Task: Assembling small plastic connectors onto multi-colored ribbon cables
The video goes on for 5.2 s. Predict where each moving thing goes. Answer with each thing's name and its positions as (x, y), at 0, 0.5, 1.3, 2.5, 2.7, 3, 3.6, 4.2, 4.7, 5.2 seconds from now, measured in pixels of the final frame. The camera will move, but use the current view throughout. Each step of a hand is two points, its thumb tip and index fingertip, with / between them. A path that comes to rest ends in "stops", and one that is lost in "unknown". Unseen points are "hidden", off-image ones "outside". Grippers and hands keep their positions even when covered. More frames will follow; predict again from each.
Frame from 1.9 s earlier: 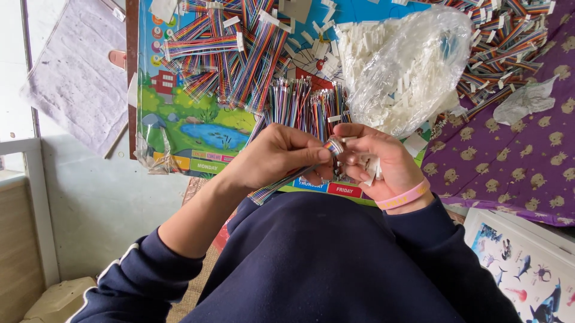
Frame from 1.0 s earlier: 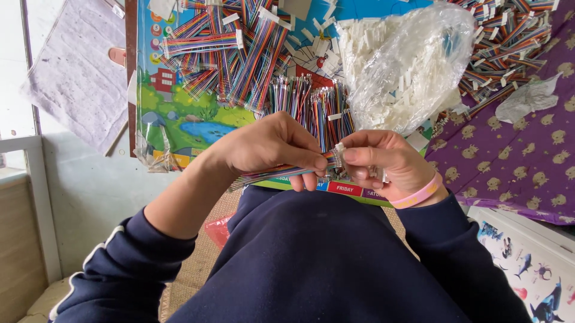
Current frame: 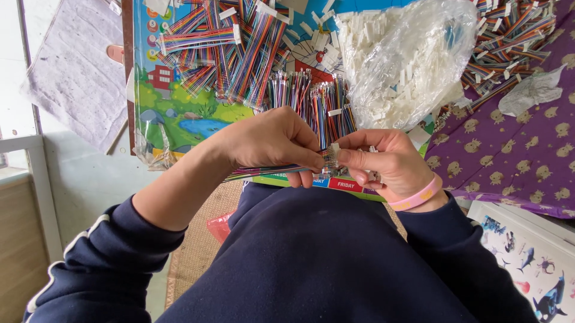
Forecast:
multi-colored ribbon cable: (277, 169) (273, 172) hidden (264, 55) stops
multi-colored ribbon cable: hidden hidden hidden hidden hidden (326, 112) (320, 101) (319, 137) (316, 168) (316, 166)
handful of white plastic connectors: (372, 176) (364, 160) (361, 157) hidden hidden (362, 176) (367, 191) (371, 171) (374, 152) (380, 152)
white plastic connector: (335, 154) (331, 154) (329, 150) (295, 21) stops
left hand: (322, 169)/(324, 172) (322, 163)/(320, 173) (320, 156)/(314, 175) (313, 140)/(295, 150) (315, 135)/(306, 147) (331, 147)/(319, 167) (339, 119)/(344, 136) (316, 77)/(330, 84) (349, 143)/(346, 156) (354, 140)/(349, 154)
right hand: (339, 156)/(334, 150) (331, 157)/(330, 153) (328, 152)/(328, 147) (313, 152)/(317, 154) (311, 150)/(312, 155) (336, 154)/(333, 162) (341, 170)/(350, 184) (341, 185)/(338, 202) (347, 109)/(336, 118) (358, 108)/(353, 129)

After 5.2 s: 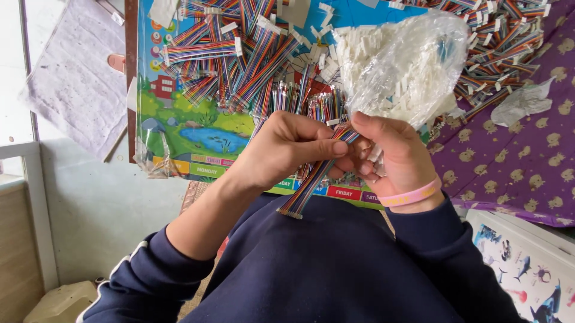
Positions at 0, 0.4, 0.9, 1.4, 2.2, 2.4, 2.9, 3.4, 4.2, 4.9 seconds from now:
multi-colored ribbon cable: (316, 174) (310, 177) (297, 142) (295, 174) (278, 174) (277, 173) (276, 176) (273, 177) (281, 167) (283, 161)
handful of white plastic connectors: (377, 161) (373, 165) (369, 154) (364, 169) (377, 178) (378, 178) (376, 180) (373, 181) (356, 165) (358, 158)
white plastic connector: hidden hidden hidden hidden (336, 161) (337, 160) (335, 162) (333, 160) (323, 161) (329, 152)
left hand: (352, 149)/(347, 163) (345, 152)/(342, 166) (316, 105)/(326, 115) (334, 160)/(337, 166) (324, 176)/(324, 178) (323, 176)/(323, 178) (322, 177)/(321, 179) (322, 175)/(321, 179) (315, 169)/(310, 182) (321, 157)/(317, 177)
right hand: (356, 119)/(351, 139) (354, 122)/(366, 166) (364, 129)/(334, 112) (341, 149)/(324, 130) (344, 164)/(330, 148) (344, 165)/(331, 147) (345, 166)/(331, 149) (339, 162)/(333, 152) (325, 164)/(323, 158) (333, 155)/(327, 148)

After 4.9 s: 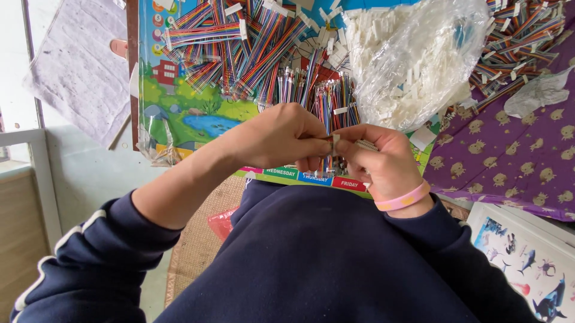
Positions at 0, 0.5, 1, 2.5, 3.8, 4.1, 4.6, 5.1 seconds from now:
multi-colored ribbon cable: (287, 151) (289, 145) (288, 142) (296, 22) stops
multi-colored ribbon cable: hidden hidden hidden (342, 85) (307, 159) (308, 158) (307, 158) (301, 158)
handful of white plastic connectors: (366, 149) (358, 179) (358, 176) (365, 170) hidden (379, 153) (371, 157) (367, 162)
white plastic connector: (336, 143) (333, 136) (333, 134) outside outside outside outside hidden
left hand: (327, 147)/(322, 168) (324, 140)/(309, 152) (322, 134)/(312, 141) (338, 131)/(335, 130) (350, 128)/(353, 139) (350, 127)/(353, 140) (347, 128)/(348, 140) (340, 135)/(342, 146)
right hand: (339, 146)/(333, 138) (331, 139)/(330, 132) (334, 136)/(332, 130) (339, 138)/(330, 150) (355, 104)/(348, 111) (362, 107)/(350, 114) (356, 110)/(349, 129) (350, 111)/(339, 122)

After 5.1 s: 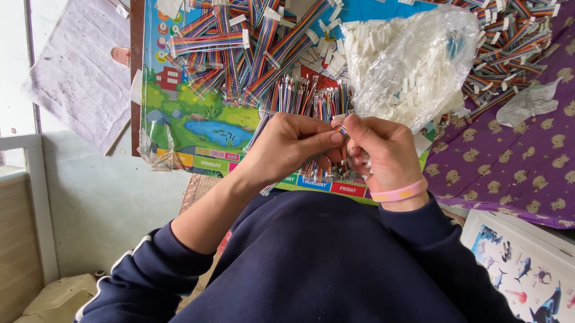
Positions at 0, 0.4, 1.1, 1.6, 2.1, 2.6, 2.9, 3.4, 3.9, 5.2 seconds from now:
multi-colored ribbon cable: (304, 161) (293, 166) (292, 173) (289, 167) (283, 168) (282, 168) (281, 167) (283, 165) (281, 167) (289, 134)
handful of white plastic connectors: (367, 165) (366, 156) (365, 173) (367, 179) (375, 179) (379, 181) (377, 180) (374, 177) (364, 162) (361, 177)
white plastic connector: hidden hidden hidden hidden (339, 158) (339, 158) (339, 157) (339, 153) (336, 154) (333, 130)
left hand: (341, 139)/(343, 149) (333, 148)/(334, 159) (334, 167)/(337, 171) (333, 162)/(333, 166) (327, 171)/(326, 175) (324, 170)/(325, 174) (323, 169)/(323, 172) (325, 168)/(328, 172) (325, 168)/(325, 175) (329, 126)/(318, 144)
right hand: (350, 116)/(339, 127) (351, 130)/(337, 118) (346, 142)/(330, 137) (343, 155)/(330, 149) (348, 160)/(336, 150) (347, 159)/(336, 149) (346, 158)/(335, 149) (342, 156)/(337, 146) (335, 160)/(333, 155) (338, 130)/(336, 129)

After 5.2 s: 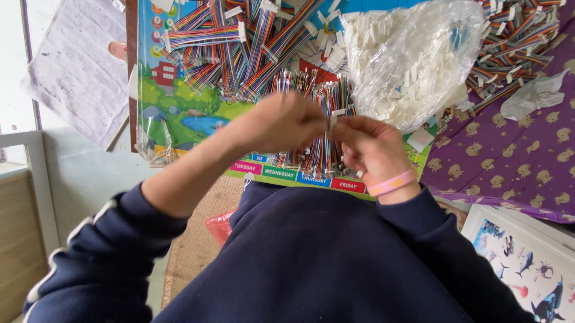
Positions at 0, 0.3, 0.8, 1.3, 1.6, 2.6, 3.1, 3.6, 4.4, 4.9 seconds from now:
multi-colored ribbon cable: (283, 130) (262, 47) (272, 72) stops
multi-colored ribbon cable: hidden hidden hidden hidden (315, 111) (307, 110) (316, 169) (312, 166) (308, 172) (308, 171)
handful of white plastic connectors: (360, 172) (382, 151) hidden hidden hidden hidden hidden hidden (374, 167) (372, 169)
white plastic connector: (329, 126) (277, 9) (286, 29) stops
left hand: (327, 121)/(316, 140) (288, 100)/(275, 102) (302, 166)/(283, 157) (301, 163)/(287, 169) (312, 154)/(307, 153) (293, 57)/(309, 61) (354, 144)/(348, 159) (349, 138)/(347, 154) (350, 147)/(351, 161) (346, 151)/(343, 164)
right hand: (336, 125)/(334, 124) (367, 111)/(359, 111) (307, 162)/(305, 161) (309, 159)/(311, 172) (322, 158)/(320, 172) (328, 166)/(340, 192) (357, 115)/(352, 128) (361, 126)/(350, 122) (352, 124)/(345, 127) (346, 125)/(339, 140)

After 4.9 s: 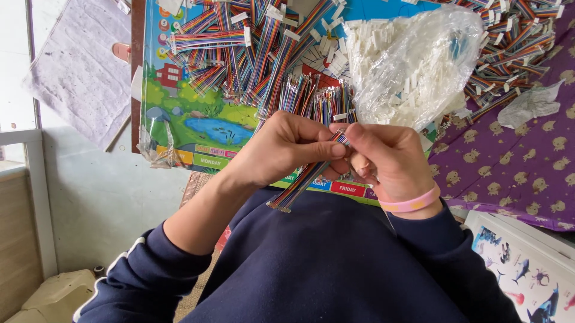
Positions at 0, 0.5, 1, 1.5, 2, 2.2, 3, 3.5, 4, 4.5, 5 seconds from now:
multi-colored ribbon cable: (310, 172) (307, 169) (303, 170) (298, 167) (301, 171) (297, 171) (299, 177) (287, 175) (284, 174) (280, 178) (279, 180)
handful of white plastic connectors: (372, 171) (370, 172) (365, 171) (361, 170) (364, 173) (366, 170) (369, 187) (385, 182) (380, 182) (374, 162) (370, 165)
left hand: (348, 153)/(345, 166) (349, 144)/(350, 156) (340, 147)/(341, 158) (332, 146)/(333, 151) (338, 150)/(335, 161) (335, 149)/(335, 156) (336, 166)/(336, 169) (328, 176)/(329, 176) (329, 173)/(330, 174) (326, 164)/(324, 176) (325, 168)/(319, 187)
right hand: (348, 128)/(341, 143) (354, 119)/(345, 137) (349, 125)/(338, 144) (343, 128)/(334, 136) (350, 135)/(341, 145) (354, 129)/(338, 138) (343, 154)/(332, 148) (353, 167)/(342, 155) (351, 166)/(342, 156) (344, 158)/(341, 153) (336, 164)/(336, 158)

